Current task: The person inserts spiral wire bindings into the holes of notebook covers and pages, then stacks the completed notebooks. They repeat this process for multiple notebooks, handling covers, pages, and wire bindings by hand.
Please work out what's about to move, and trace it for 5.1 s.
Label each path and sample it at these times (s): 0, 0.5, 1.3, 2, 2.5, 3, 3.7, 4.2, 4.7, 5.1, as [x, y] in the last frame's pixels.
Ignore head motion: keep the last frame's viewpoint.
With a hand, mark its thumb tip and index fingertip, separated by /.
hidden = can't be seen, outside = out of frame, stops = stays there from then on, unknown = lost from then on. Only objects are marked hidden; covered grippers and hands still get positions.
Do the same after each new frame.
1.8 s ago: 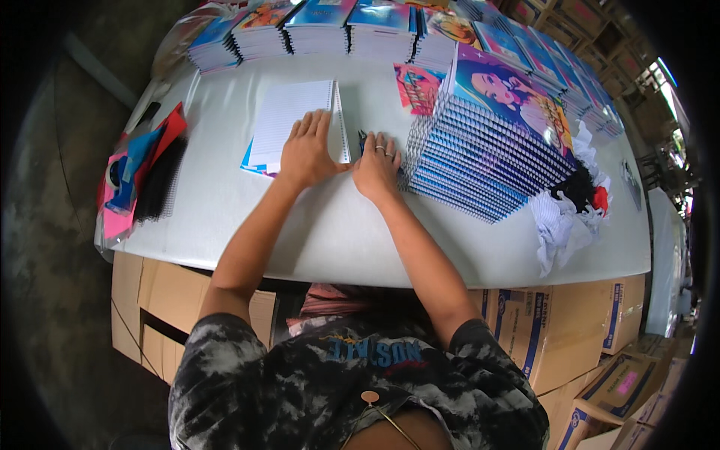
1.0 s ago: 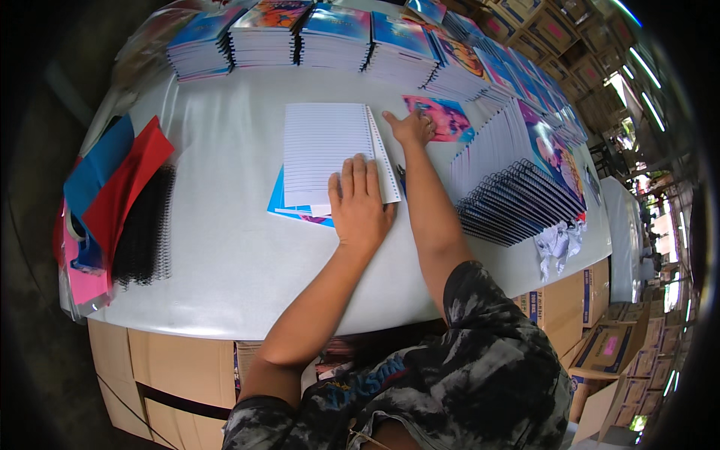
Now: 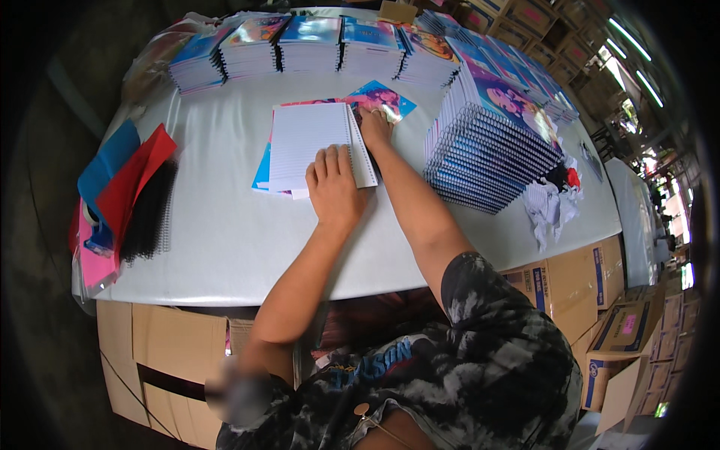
punched lined notebook with blue back: [312, 142] [311, 143] [308, 143] [309, 146] [309, 149] [305, 148] [326, 155] [308, 137] [286, 126] [243, 175]
loose pink and blue cover sheet: [379, 103] [384, 106] [380, 116] [377, 117] [376, 116] [351, 38] [365, 146] [359, 139] [333, 131] hidden
blue-handled pliers: [378, 164] [378, 164] [378, 164] [378, 164] [378, 164] [378, 164] [378, 164] [378, 164] [363, 151] [348, 168]
blue and white pen: hidden hidden [393, 162] [393, 162] [393, 162] [393, 162] [393, 162] [393, 162] [401, 174] [378, 160]
right hand: [363, 118]/[360, 111] [356, 128]/[363, 118] [359, 111]/[388, 95] [367, 114]/[404, 95] [372, 112]/[404, 101] [356, 23]/[367, 19] [386, 194]/[378, 187] [358, 192]/[353, 169] [365, 159]/[375, 139] [335, 161]/[324, 134]

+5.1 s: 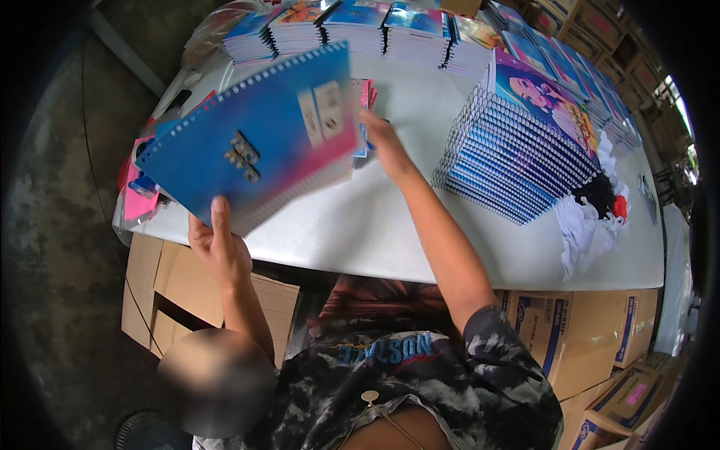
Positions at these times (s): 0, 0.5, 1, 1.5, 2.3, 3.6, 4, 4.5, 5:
punched lined notebook with blue back: [253, 141] [388, 206] [390, 217] [389, 207] [402, 197] [394, 205] [399, 206] [420, 218] [419, 198]
blue-handled pliers: [364, 146] [349, 132] stops
blue and white pen: [405, 145] [366, 120] stops
bundle of black spiral wires: [189, 166] [189, 166] [192, 162] [244, 177] [258, 170] stops
black spiral wire: hidden hidden hidden hidden [319, 165] [291, 179] [310, 221] [366, 223] [356, 182]
left hand: [218, 199]/[216, 182] [346, 212]/[341, 189] [211, 153]/[181, 148] [261, 165]/[248, 153] [321, 165]/[322, 176] [308, 163]/[316, 175] [317, 175]/[338, 209] [367, 226]/[365, 199] [367, 183]/[366, 175]
right hand: [345, 137]/[344, 111] [421, 213]/[424, 204] [423, 223]/[423, 203] [423, 219]/[420, 204] [435, 205]/[431, 186] [430, 224]/[424, 203] [421, 236]/[423, 208] [441, 219]/[447, 208] [449, 209]/[449, 189]

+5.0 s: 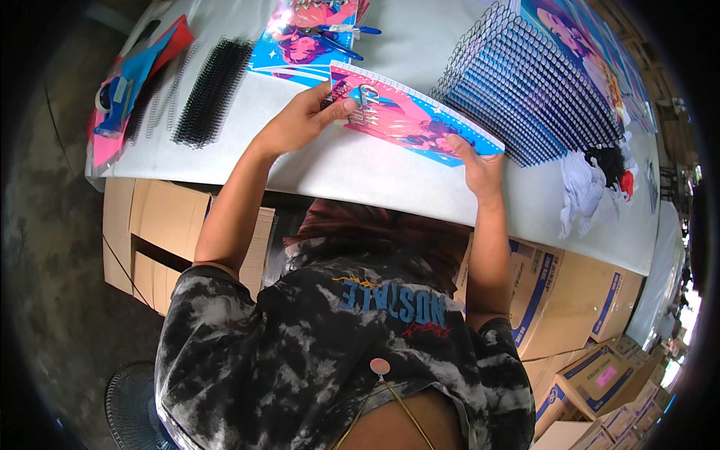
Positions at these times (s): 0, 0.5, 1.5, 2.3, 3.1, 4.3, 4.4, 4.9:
punched lined notebook with blue back: [411, 118] [411, 111] [391, 131] [364, 151] [366, 171] [367, 140] [332, 101] [355, 168]
loose pink and blue cover sheet: [411, 120] [411, 114] [387, 135] [338, 138] hidden hidden [321, 105] hidden
black spiral wire: [336, 96] [327, 65] [314, 76] [292, 102] [326, 138] [368, 140] [334, 88] [349, 94]
left hand: [349, 97]/[349, 88] [327, 55]/[323, 73] [331, 63]/[335, 45] [346, 138]/[298, 49] [361, 221]/[369, 160] [399, 194]/[384, 94] [406, 212]/[402, 123] [325, 98]/[330, 86]
right hand: [446, 135]/[447, 113] [448, 131]/[451, 114] [427, 155]/[423, 129] [408, 169]/[401, 146] [398, 181]/[389, 158] [364, 168]/[368, 124] [365, 166]/[375, 123] [354, 121]/[365, 123]

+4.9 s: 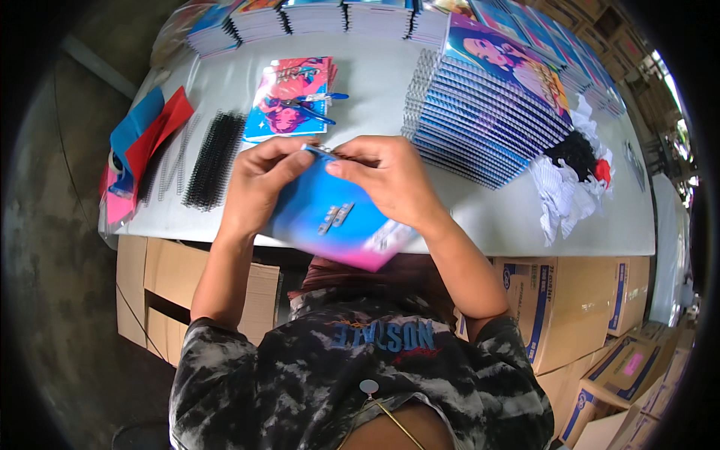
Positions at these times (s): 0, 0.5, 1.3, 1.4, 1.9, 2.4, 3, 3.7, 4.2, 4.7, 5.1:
punched lined notebook with blue back: [332, 208] [413, 142] [503, 51] stops
pink and blue Glam Girl notebook: [289, 97] [289, 97] [289, 97] [292, 89] [309, 133] [359, 162] [363, 154] [362, 151] [358, 155] [360, 166] [355, 173]
black spiral wire: [322, 150] [453, 127] [497, 80] [497, 80] hidden hidden hidden hidden hidden hidden hidden
black spiral wire: hidden hidden hidden hidden hidden hidden [225, 135] [266, 132] [251, 185] [293, 133] [279, 136]
left hand: [300, 156]/[304, 146] [375, 122]/[372, 112] [311, 97]/[312, 71] [278, 135]/[282, 109] [316, 176]/[320, 154] [292, 160]/[295, 145] [221, 121]/[227, 120] [279, 127]/[281, 147] [283, 113]/[278, 139] [293, 136]/[294, 121] [329, 206]/[305, 142]
right hand: [325, 171]/[335, 171] [439, 136]/[471, 112] [576, 153]/[587, 152] [547, 167]/[560, 161] [346, 150]/[339, 144] [396, 179]/[395, 169] [402, 169]/[399, 151] [405, 164]/[402, 148] [401, 171]/[395, 153] [394, 179]/[386, 161] [392, 189]/[383, 171]

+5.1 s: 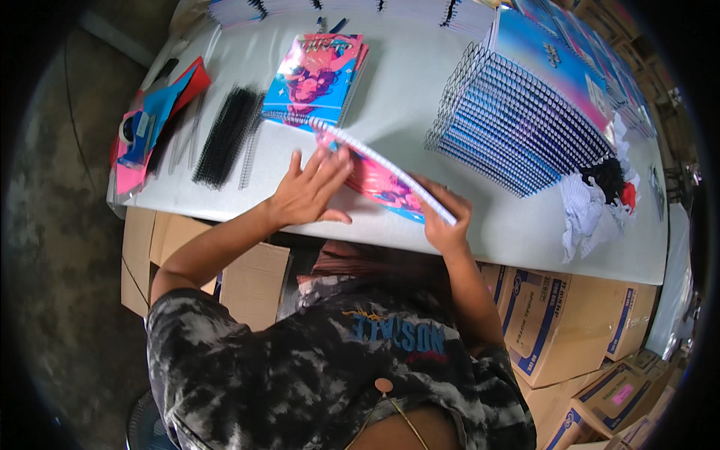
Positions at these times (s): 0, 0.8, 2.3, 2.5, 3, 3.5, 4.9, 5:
pink and blue Glam Girl notebook: [384, 177] [378, 197] [340, 148] [338, 140] [344, 200] [445, 68] [560, 65] [560, 65]
black spiral wire: [302, 121] [293, 133] [339, 140] [326, 130] [341, 145] [489, 140] [545, 86] [545, 86]
left hand: [349, 201]/[330, 131] [358, 238]/[349, 172] [404, 245]/[397, 168] [387, 230]/[343, 151] [325, 157]/[332, 142] [364, 60]/[327, 19] [332, 131]/[327, 119] [338, 141]/[331, 125]
right hand: [419, 193]/[413, 173] [393, 210]/[387, 189] [369, 205]/[372, 173] [342, 239]/[351, 149] [342, 163]/[354, 149] [535, 98]/[560, 77] [353, 118]/[346, 119] [350, 119]/[347, 120]

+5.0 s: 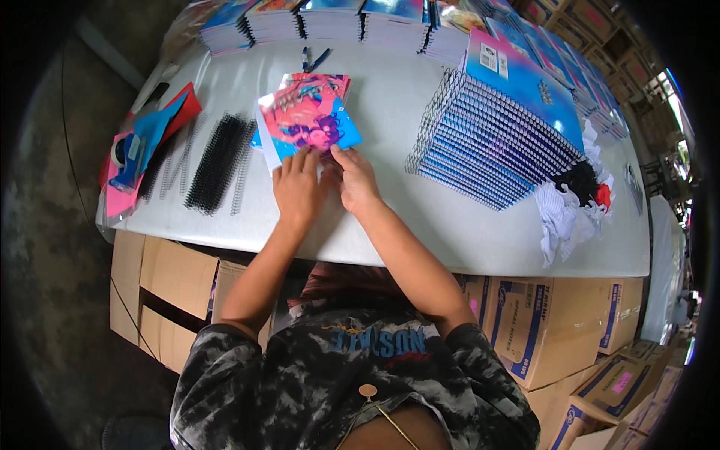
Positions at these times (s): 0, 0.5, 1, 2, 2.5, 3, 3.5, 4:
pink and blue Glam Girl notebook: [309, 120] [348, 178] [372, 199] [374, 181] [377, 177] [374, 177] [372, 182] [364, 189]
black spiral wire: [242, 175] [242, 175] [242, 175] [247, 151] [242, 144] [305, 147] [262, 195] [292, 149]
left hand: [325, 168]/[318, 154] [298, 183]/[294, 149] [316, 201]/[320, 182] [254, 159]/[241, 158] [241, 142]/[245, 126] [297, 139]/[299, 158] [290, 124]/[288, 146] [319, 175]/[298, 119]
right hand: [335, 147]/[332, 149] [402, 187]/[406, 176] [408, 200]/[409, 184] [404, 193]/[404, 173] [407, 189]/[408, 168] [408, 189]/[406, 171] [407, 192]/[402, 176] [395, 203]/[388, 185]

